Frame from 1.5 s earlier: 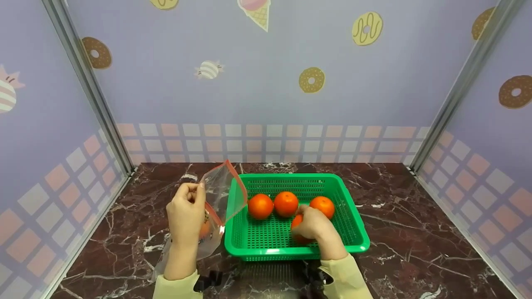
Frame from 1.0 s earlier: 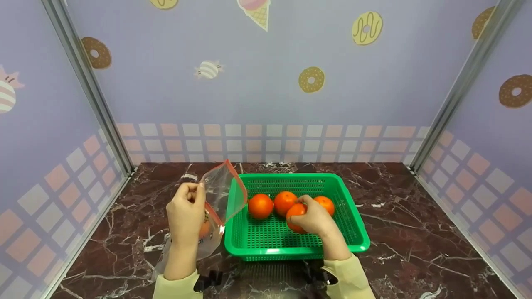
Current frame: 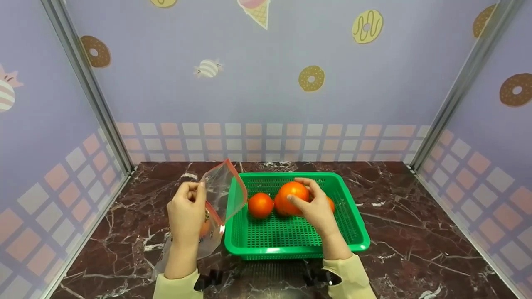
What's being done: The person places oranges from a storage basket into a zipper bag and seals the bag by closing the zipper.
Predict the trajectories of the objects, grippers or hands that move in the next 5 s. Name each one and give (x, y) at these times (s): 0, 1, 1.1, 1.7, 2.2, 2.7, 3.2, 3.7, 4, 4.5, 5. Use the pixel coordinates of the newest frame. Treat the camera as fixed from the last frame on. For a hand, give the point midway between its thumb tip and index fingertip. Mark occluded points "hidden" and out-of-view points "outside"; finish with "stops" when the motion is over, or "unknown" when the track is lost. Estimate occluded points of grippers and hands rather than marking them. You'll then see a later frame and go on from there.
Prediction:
orange: (293, 198) (263, 180) (259, 180) (234, 187) (226, 193) (201, 225) stops
right hand: (288, 184) (259, 167) (254, 166) (226, 175) (216, 183) (214, 185) (217, 184) (225, 179) (233, 174) (247, 167) (264, 168)

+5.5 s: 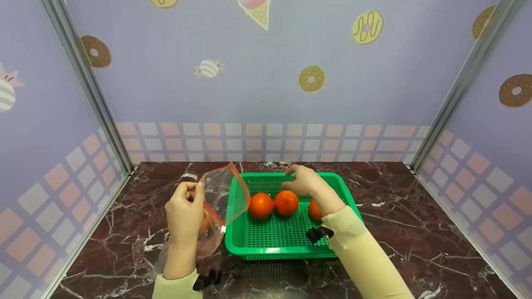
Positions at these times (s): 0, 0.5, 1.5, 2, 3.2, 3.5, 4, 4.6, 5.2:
orange: (318, 210) (318, 210) (318, 210) (320, 210) (319, 207) (317, 201) (314, 195) (305, 188) (295, 179)
right hand: (280, 177) (295, 183) (307, 200) (310, 208) (309, 201) (306, 194) (302, 186) (295, 178) (288, 167)

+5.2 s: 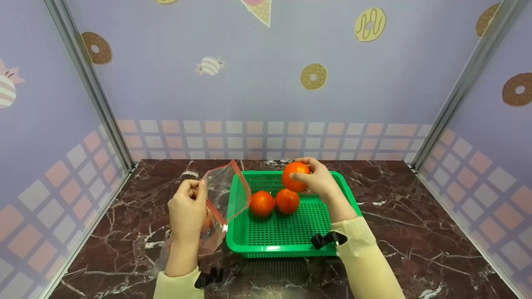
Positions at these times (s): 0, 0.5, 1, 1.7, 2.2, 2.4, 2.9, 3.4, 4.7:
orange: (297, 177) (287, 177) (275, 179) (255, 183) (242, 188) (236, 192) (231, 196) (207, 230) (207, 230)
right hand: (289, 165) (281, 164) (269, 166) (248, 171) (234, 178) (228, 181) (224, 185) (224, 187) (235, 182)

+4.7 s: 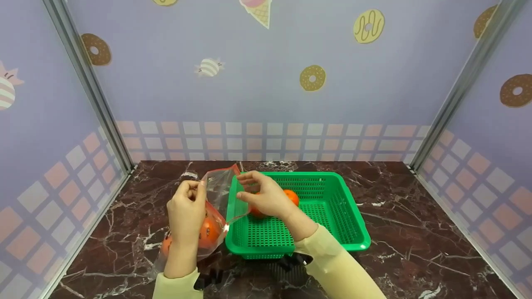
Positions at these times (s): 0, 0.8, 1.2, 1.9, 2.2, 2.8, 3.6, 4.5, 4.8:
right hand: (234, 183) (248, 173) (255, 171) (262, 174) (264, 176) (268, 183) (269, 189) (275, 201) (275, 201)

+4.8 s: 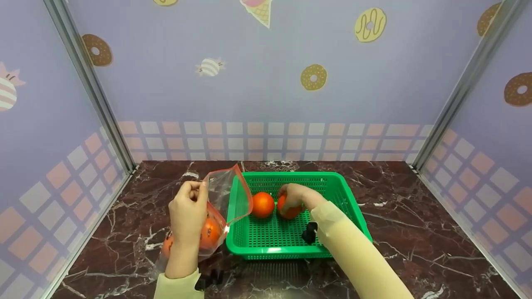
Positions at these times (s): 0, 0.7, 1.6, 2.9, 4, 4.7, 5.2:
orange: (289, 206) (288, 205) (285, 196) (278, 184) (263, 184) (246, 190) (235, 195)
right hand: (277, 202) (276, 200) (274, 189) (271, 173) (258, 173) (239, 179) (228, 185)

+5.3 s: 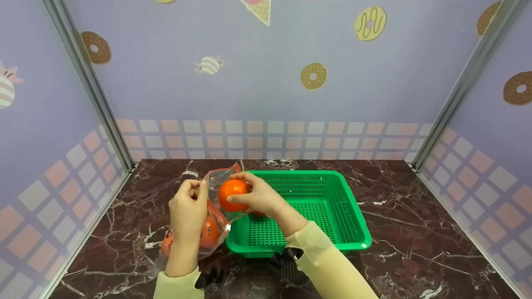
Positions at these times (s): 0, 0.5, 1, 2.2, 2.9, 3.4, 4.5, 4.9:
orange: (234, 194) (210, 197) stops
right hand: (226, 184) (223, 186) (226, 186) (239, 177) (247, 172) (251, 169) (255, 179) (249, 187)

